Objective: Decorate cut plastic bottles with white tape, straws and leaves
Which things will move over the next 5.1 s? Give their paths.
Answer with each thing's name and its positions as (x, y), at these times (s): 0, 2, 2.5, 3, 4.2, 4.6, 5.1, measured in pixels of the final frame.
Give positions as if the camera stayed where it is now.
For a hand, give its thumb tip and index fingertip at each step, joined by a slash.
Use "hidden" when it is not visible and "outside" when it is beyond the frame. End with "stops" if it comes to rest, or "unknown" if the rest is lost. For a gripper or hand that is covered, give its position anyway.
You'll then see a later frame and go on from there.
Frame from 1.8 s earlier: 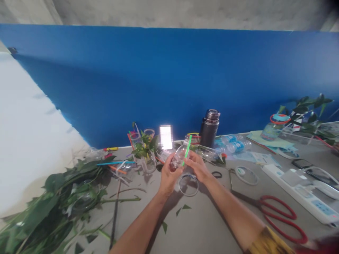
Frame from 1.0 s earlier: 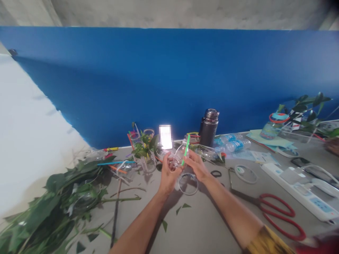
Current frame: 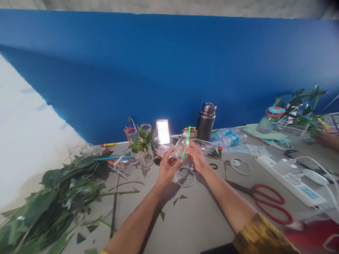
right hand: (184, 146)/(182, 144) (178, 151)/(179, 145) (181, 152)/(178, 143) (180, 153)/(179, 146) (180, 157)/(180, 144) (179, 156)/(180, 145) (178, 159)/(179, 143)

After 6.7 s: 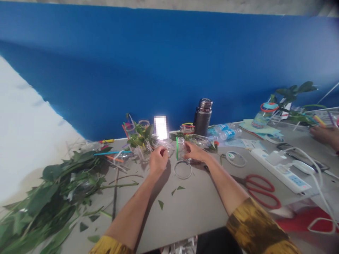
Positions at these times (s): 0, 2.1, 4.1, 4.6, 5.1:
blue straw: (112, 153) (93, 155) (102, 153) stops
pile of leafy green stems: (54, 194) (26, 216) (69, 179) (56, 197) (56, 197)
left hand: (166, 152)/(167, 152) (92, 161)/(85, 154) (78, 136)/(71, 140) unknown
right hand: (183, 158)/(179, 146) (193, 133)/(191, 142) (190, 140)/(189, 147) (187, 143)/(190, 152) (189, 139)/(189, 146)

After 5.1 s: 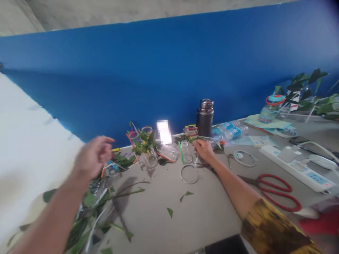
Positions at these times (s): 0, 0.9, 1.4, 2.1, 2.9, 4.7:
white straw: (197, 158) (194, 142) (191, 146) (190, 141) (194, 138) (195, 137)
right hand: (193, 141)/(194, 148) (197, 130)/(199, 136) (191, 135)/(196, 142) (187, 142)/(189, 145) (191, 141)/(194, 145) (185, 144)/(185, 143)

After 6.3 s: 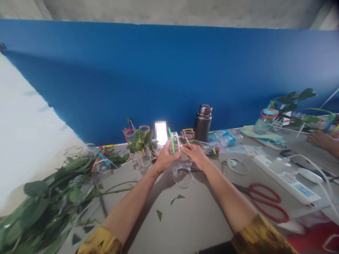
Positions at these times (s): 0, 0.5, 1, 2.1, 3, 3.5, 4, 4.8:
clear cut plastic bottle with green straw: (175, 145) (174, 144) (174, 143) (175, 144) (177, 145) (177, 145) (178, 145) (182, 145)
white straw: (188, 143) (186, 143) (188, 142) (186, 147) (183, 143) (183, 143) (180, 145) (179, 144)
left hand: (182, 155)/(178, 138) (181, 155)/(176, 140) (184, 155)/(178, 137) (178, 152)/(177, 140) (180, 156)/(181, 140) (182, 157)/(181, 140) (182, 156)/(182, 143) (178, 148)/(176, 138)
right hand: (178, 148)/(181, 150) (176, 150)/(179, 151) (177, 148)/(180, 143) (182, 146)/(182, 147) (178, 148)/(182, 144) (178, 148)/(182, 142) (183, 142)/(181, 142) unknown

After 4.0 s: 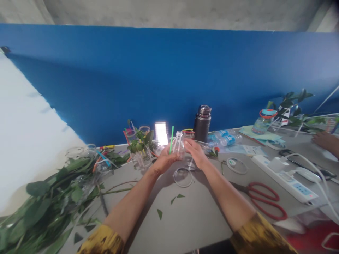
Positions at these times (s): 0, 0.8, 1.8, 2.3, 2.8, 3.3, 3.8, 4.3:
left hand: (181, 156)/(181, 143) (178, 148)/(176, 138) (178, 147)/(175, 140) (183, 152)/(173, 138) (182, 154)/(177, 142) (182, 154)/(177, 139) (185, 156)/(182, 140) (186, 158)/(182, 142)

